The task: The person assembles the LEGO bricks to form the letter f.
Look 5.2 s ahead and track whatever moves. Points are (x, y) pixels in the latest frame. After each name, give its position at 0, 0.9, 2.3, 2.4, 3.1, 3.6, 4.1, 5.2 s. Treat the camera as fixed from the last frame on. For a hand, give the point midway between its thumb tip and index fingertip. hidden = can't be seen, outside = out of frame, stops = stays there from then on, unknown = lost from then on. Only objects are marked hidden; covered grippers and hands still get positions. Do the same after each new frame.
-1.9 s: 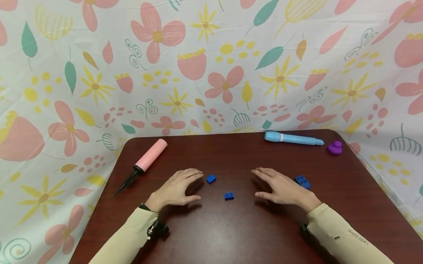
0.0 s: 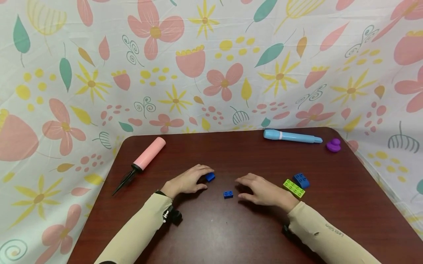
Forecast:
right hand: (244, 190) (238, 191) (235, 195) stops

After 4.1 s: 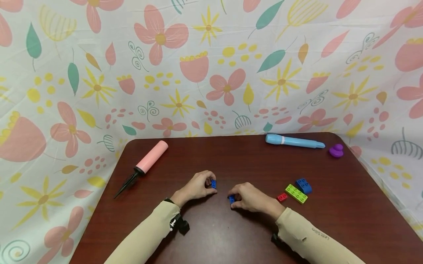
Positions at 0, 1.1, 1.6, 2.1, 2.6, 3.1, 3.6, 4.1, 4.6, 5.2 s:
small blue LEGO brick: (232, 199) (232, 199) (231, 197) (230, 194) (228, 189) (225, 186) (222, 183) (219, 182) (217, 181) (215, 181)
right hand: (235, 201) (236, 201) (234, 199) (234, 195) (232, 191) (229, 186) (226, 183) (223, 184) stops

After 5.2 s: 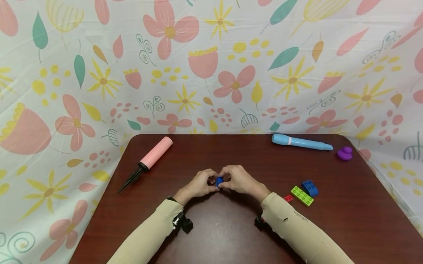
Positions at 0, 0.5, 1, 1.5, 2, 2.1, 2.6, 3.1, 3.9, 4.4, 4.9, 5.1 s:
right hand: (226, 182) (225, 183) (224, 183) (224, 183) (224, 183) (224, 183) (224, 184) (224, 184) (224, 182) (227, 176) (235, 172) (239, 171)

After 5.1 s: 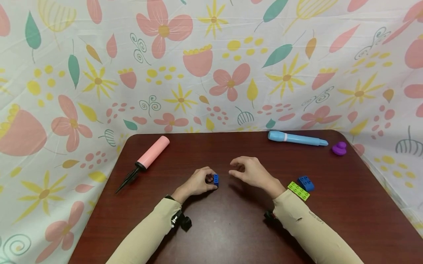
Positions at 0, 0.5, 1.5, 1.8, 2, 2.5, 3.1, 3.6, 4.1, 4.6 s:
right hand: (236, 169) (247, 167) (272, 169) (278, 170) (283, 171) (290, 176) (295, 182) (298, 186) stops

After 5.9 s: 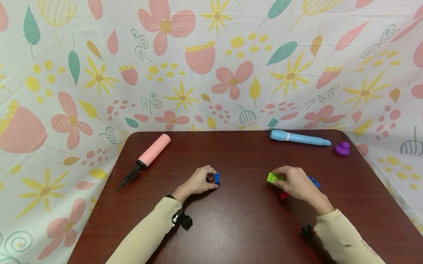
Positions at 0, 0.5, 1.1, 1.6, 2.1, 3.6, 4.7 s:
long lime green LEGO brick: (276, 178) (266, 177) (252, 174) (238, 173) (231, 173) (223, 175) (219, 175)
right hand: (280, 178) (271, 177) (255, 174) (241, 174) (234, 173) (226, 175) (223, 175)

